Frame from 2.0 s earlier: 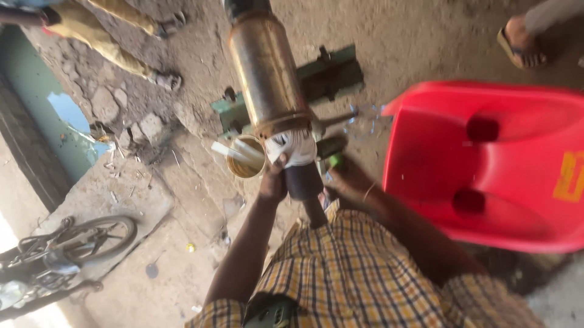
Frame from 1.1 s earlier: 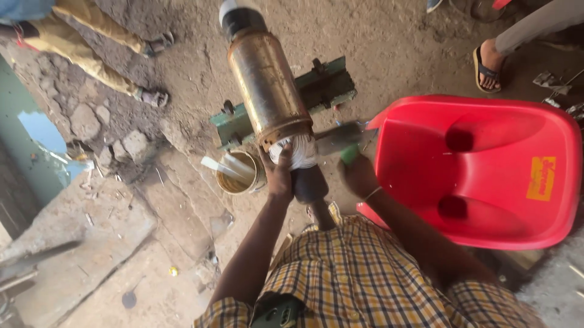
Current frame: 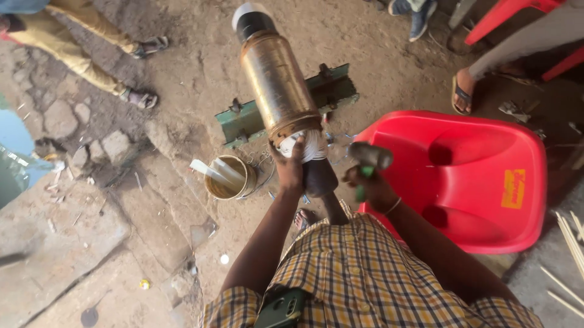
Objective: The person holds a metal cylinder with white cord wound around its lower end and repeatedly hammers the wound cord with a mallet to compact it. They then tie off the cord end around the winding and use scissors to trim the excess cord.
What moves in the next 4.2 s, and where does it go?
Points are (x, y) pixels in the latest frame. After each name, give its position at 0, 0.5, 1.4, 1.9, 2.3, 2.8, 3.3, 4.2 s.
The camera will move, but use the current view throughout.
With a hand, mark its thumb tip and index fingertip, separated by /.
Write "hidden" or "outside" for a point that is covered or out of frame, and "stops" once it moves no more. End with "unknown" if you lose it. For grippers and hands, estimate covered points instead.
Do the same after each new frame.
green-handled mallet: (369, 162) (359, 177) outside outside outside stops
dark pointed wooden mandrel: (321, 179) (331, 179) (559, 327) outside outside stops
left hand: (299, 143)/(272, 138) (279, 145)/(273, 141) (279, 105)/(278, 101) unknown
right hand: (346, 173)/(345, 169) (321, 215)/(325, 179) (477, 314)/(495, 325) (515, 326)/outside outside outside outside (551, 245)/(579, 243)

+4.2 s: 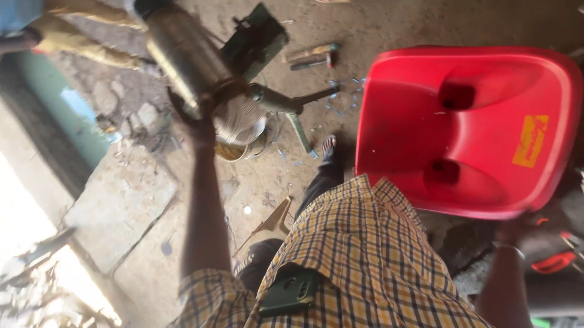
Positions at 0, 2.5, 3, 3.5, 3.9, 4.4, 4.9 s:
thin blue tying cord: hidden hidden (323, 161) (389, 169) (350, 140) (293, 100) (293, 102)
left hand: (210, 92)/(167, 81) (299, 154)/(298, 147) (311, 153)/(312, 148) (275, 157)/(272, 152) (273, 167)/(276, 155) (301, 131)/(266, 110) (293, 136)/(268, 115)
right hand: (526, 194)/(560, 191) (364, 201)/(360, 195) (353, 155)/(344, 153) (483, 142)/(477, 136) (349, 113)/(347, 101) (290, 109)/(281, 96) (287, 105)/(282, 90)

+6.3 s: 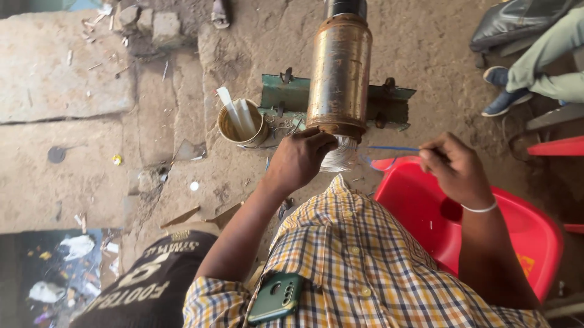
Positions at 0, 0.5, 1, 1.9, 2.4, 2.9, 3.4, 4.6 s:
thin blue tying cord: (394, 149) (367, 159) (367, 136) (356, 138) (347, 137) (342, 136) (357, 176) (346, 140)
left hand: (330, 146)/(331, 143) (348, 163)/(352, 155) (353, 177)/(360, 171) (344, 163)/(350, 158) (341, 165)/(344, 166) (346, 165)/(349, 174) (337, 177)/(347, 191) (348, 161)/(355, 160)
right hand: (426, 153)/(427, 150) (374, 173)/(377, 142) (385, 139)/(378, 134) (372, 143)/(359, 138) (354, 144)/(350, 137) (356, 142)/(345, 137) (361, 178)/(359, 170) (346, 143)/(349, 138)

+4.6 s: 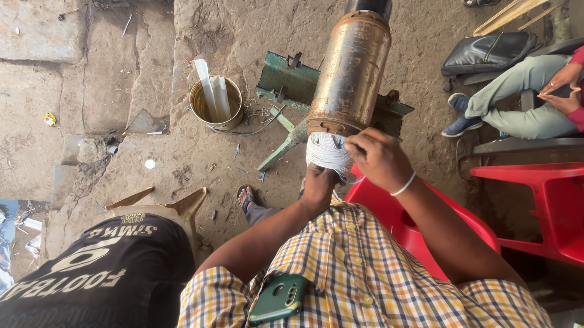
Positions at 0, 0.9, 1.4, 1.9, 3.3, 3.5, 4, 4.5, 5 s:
thin blue tying cord: (341, 142) (345, 167) (347, 162) (345, 156) (340, 155) (339, 155) (339, 149) (344, 142) (335, 153)
left hand: (337, 163)/(344, 163) (333, 205)/(336, 203) (329, 212)/(337, 205) (334, 157)/(349, 124) (333, 202)/(345, 194) (337, 200)/(345, 193) (336, 180)/(350, 168) (339, 170)/(339, 162) (330, 178)/(337, 164)
right hand: (345, 146)/(348, 142) (350, 179)/(348, 182) (342, 182)/(339, 182) (344, 170)/(343, 182) (339, 174)/(335, 167) (337, 174)/(333, 167) (336, 169)/(335, 171) (341, 172)/(338, 171) (333, 172)/(329, 170)

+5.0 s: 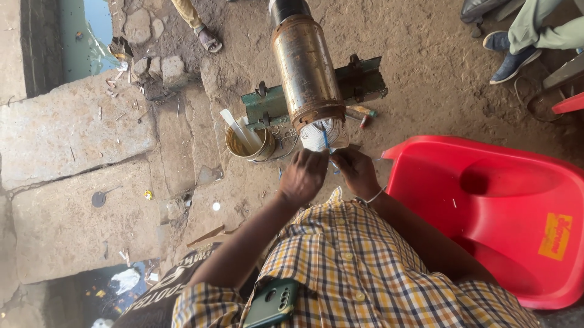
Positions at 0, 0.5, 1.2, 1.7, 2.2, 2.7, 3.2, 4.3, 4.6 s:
thin blue tying cord: (327, 140) (327, 137) (326, 136) (331, 147) (337, 160) (322, 138) (322, 148) (337, 136) (333, 136)
left hand: (324, 163)/(326, 148) (332, 156)/(332, 147) (333, 151)/(329, 151) (323, 168)/(333, 171) (327, 159)/(325, 166) (319, 130)/(326, 141) (315, 171)/(316, 148) (336, 162)/(344, 156) (333, 162)/(340, 150)
right hand: (334, 158)/(333, 158) (336, 158)/(335, 155) (337, 158)/(336, 155) (340, 161)/(339, 151) (341, 183)/(349, 181) (314, 175)/(317, 166) (319, 183)/(327, 174) (350, 167)/(350, 169) (350, 165)/(349, 168)

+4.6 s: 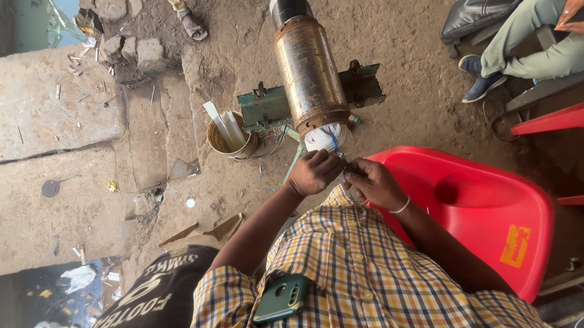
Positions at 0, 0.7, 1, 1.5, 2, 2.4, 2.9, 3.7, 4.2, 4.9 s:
orange-handled scissors: hidden hidden hidden hidden hidden hidden hidden outside outside (437, 286)
thin blue tying cord: (335, 145) (330, 145) (329, 142) (335, 148) (335, 148) (334, 144) (332, 158) (300, 141) (296, 140) (325, 149)
left hand: (334, 171)/(342, 160) (336, 164)/(326, 167) (340, 165)/(333, 164) (335, 167)/(327, 166) (328, 177)/(324, 169) (333, 172)/(332, 168) (332, 176)/(322, 155) (305, 146)/(306, 146) (300, 153)/(304, 152) (322, 163)/(330, 164)
right hand: (349, 175)/(347, 177) (346, 177)/(344, 177) (346, 176)/(342, 170) (344, 179)/(341, 177) (344, 159)/(344, 168) (340, 158)/(347, 173) (335, 184)/(337, 195) (407, 326)/(408, 320) outside (481, 323)/(505, 322)

